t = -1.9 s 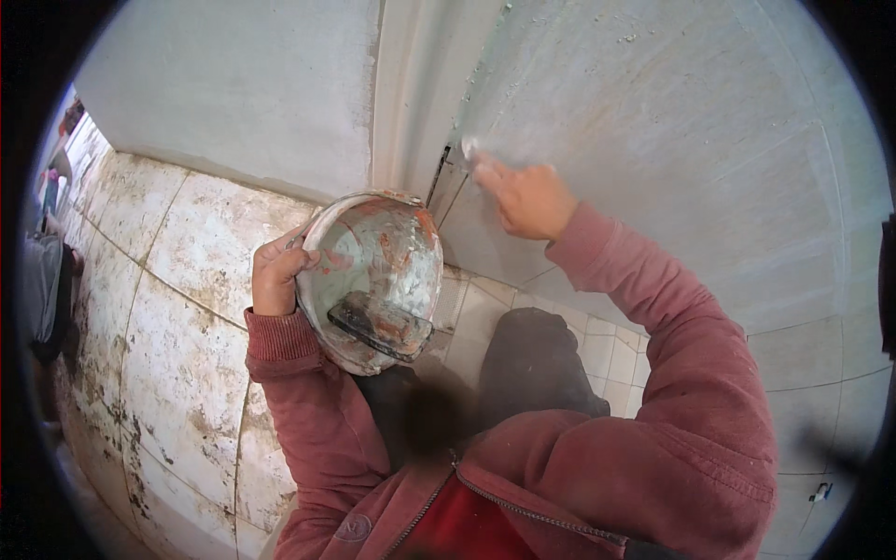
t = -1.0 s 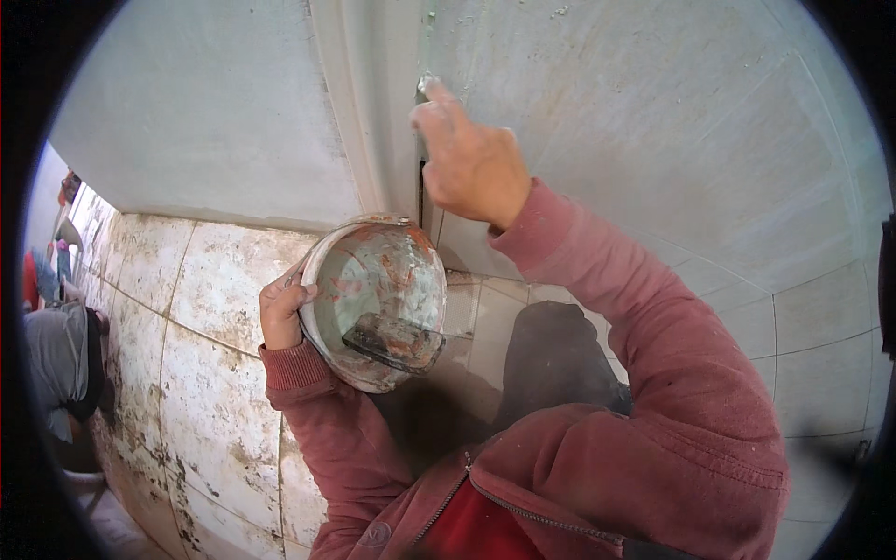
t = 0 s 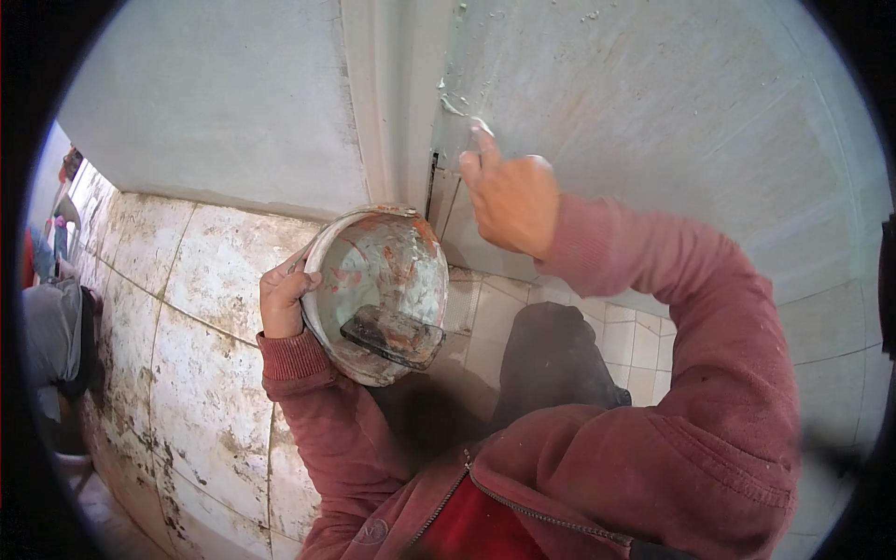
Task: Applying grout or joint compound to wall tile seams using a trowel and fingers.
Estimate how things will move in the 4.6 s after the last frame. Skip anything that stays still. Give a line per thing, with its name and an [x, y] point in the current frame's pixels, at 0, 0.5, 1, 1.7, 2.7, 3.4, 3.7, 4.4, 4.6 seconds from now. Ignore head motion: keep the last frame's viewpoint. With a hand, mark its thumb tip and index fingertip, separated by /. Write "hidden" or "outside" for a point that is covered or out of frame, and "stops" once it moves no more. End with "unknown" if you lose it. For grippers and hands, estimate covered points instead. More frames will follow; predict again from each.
right hand: [494, 185]/[486, 154] [481, 163]/[471, 130] [477, 192]/[459, 170] [500, 202]/[477, 183] [361, 300]/[351, 299] [487, 179]/[479, 142] [482, 172]/[473, 143] [508, 160]/[483, 122] [497, 181]/[464, 143]

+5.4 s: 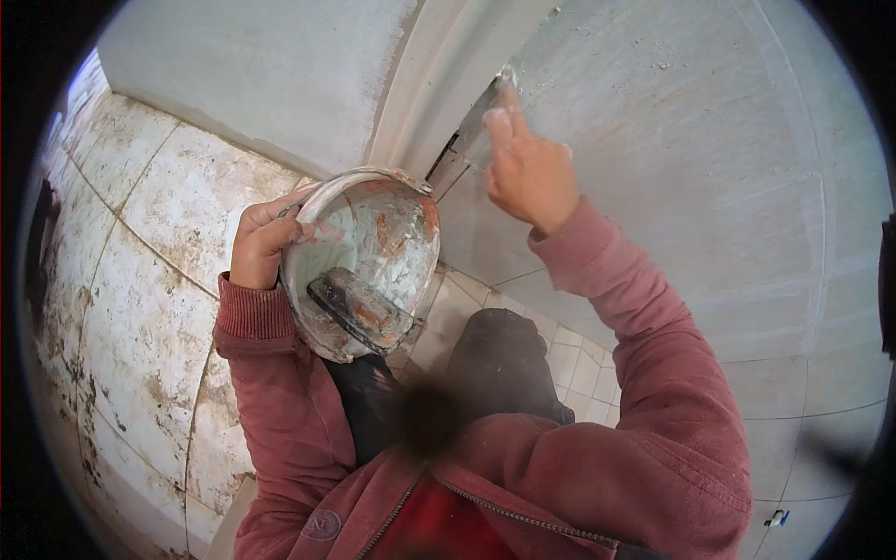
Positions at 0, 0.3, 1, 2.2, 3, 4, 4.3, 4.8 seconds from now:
right hand: [503, 151]/[504, 124] [507, 180]/[496, 150] [452, 198]/[446, 175] [516, 131]/[504, 93] [506, 141]/[500, 110] [442, 203]/[449, 183] [466, 231]/[466, 205] [333, 250]/[329, 253]

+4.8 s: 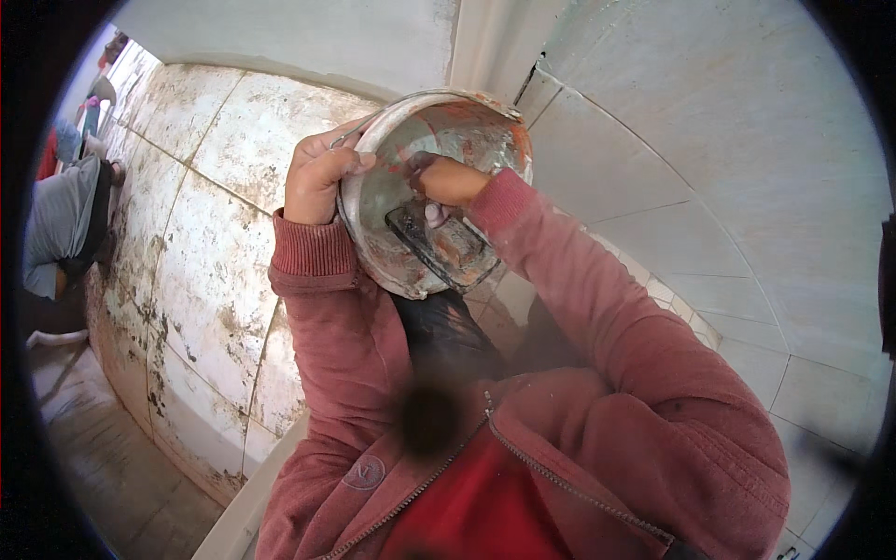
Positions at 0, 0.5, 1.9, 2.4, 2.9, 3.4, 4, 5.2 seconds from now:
right hand: [410, 178]/[407, 181] [391, 179]/[391, 190] [550, 144]/[542, 112] [544, 128]/[540, 94] [548, 128]/[541, 96] [570, 136]/[558, 112] [512, 162]/[512, 141] [545, 128]/[545, 106]

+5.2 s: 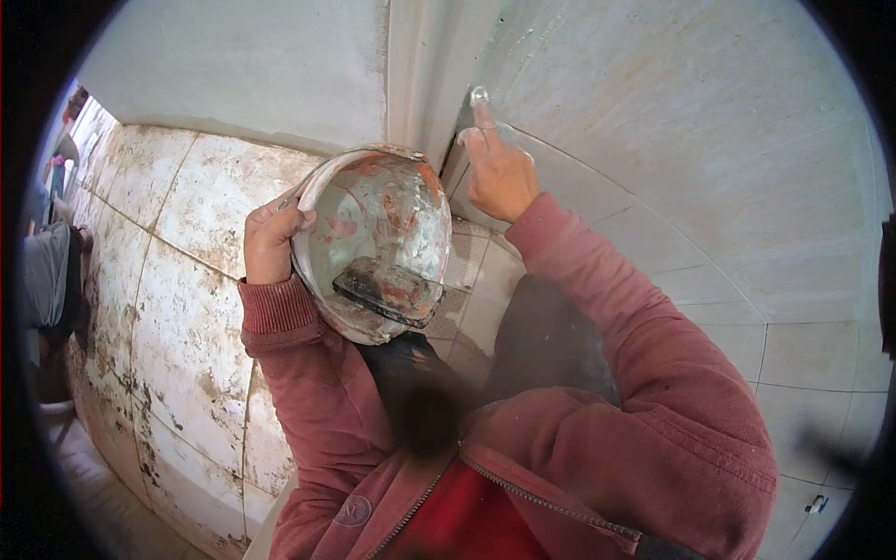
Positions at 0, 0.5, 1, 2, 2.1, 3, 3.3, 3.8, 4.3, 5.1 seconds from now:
left hand: [304, 214]/[322, 176] [305, 211]/[319, 176] [305, 213]/[323, 176] [302, 211]/[315, 179] [302, 211]/[315, 178] [313, 209]/[329, 184] [297, 209]/[305, 215] [319, 209]/[331, 179] [310, 208]/[323, 180] [289, 212]/[299, 203]
right hand: [479, 161]/[476, 140] [503, 155]/[490, 136] [495, 179]/[480, 164] [470, 202]/[454, 178] [446, 209]/[428, 187] [391, 211]/[378, 209] [450, 206]/[436, 189] [352, 218]/[348, 231] [371, 212]/[359, 217] [435, 213]/[428, 197]

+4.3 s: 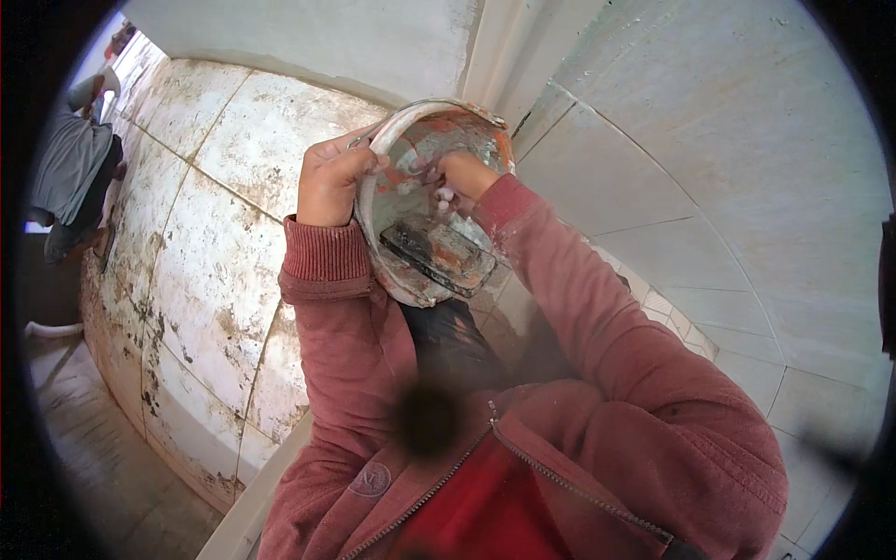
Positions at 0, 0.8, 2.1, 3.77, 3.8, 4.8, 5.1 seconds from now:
left hand: [376, 154]/[393, 127] [351, 155]/[363, 148] [359, 153]/[373, 145] [360, 153]/[374, 145] [361, 154]/[374, 146] [360, 152]/[374, 148] [361, 150]/[375, 153]
right hand: [431, 171]/[418, 173] [500, 183]/[496, 166] [546, 155]/[548, 144] [519, 160]/[522, 156] [517, 161]/[522, 156] [532, 149]/[530, 149] [579, 117]/[568, 113]

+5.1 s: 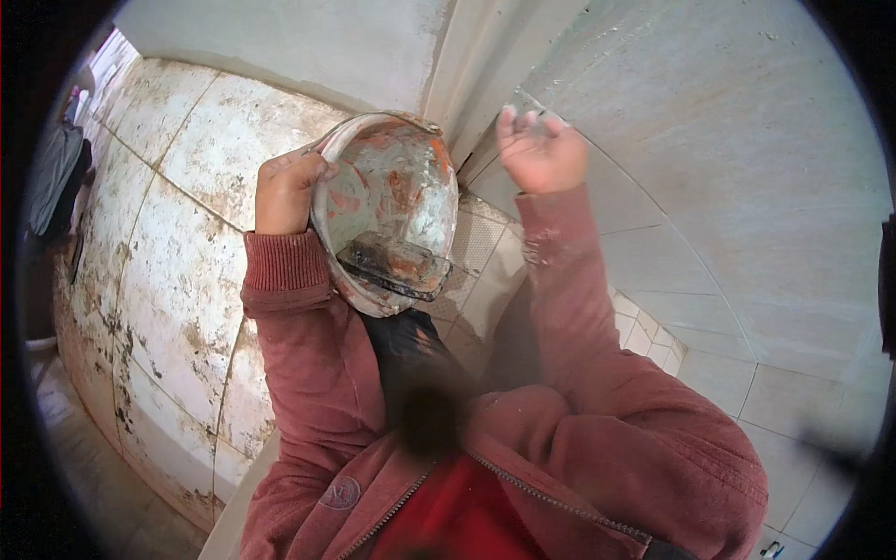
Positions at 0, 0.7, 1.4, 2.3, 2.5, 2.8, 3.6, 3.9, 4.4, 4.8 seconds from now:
left hand: [323, 159]/[337, 162] [315, 165]/[328, 165] [324, 157]/[337, 158] [319, 159]/[336, 149] [331, 154]/[340, 164] [317, 162]/[333, 154] [320, 160]/[336, 151] [318, 159]/[335, 150] [322, 155]/[337, 140] [322, 162]/[339, 152]
right hand: [547, 123]/[535, 119] [509, 164]/[505, 163] [495, 187]/[496, 187] [482, 168]/[484, 169] [495, 160]/[495, 161] [499, 183]/[495, 181] [482, 176]/[479, 176] [501, 160]/[497, 161] [508, 172]/[506, 172] [502, 156]/[501, 156]

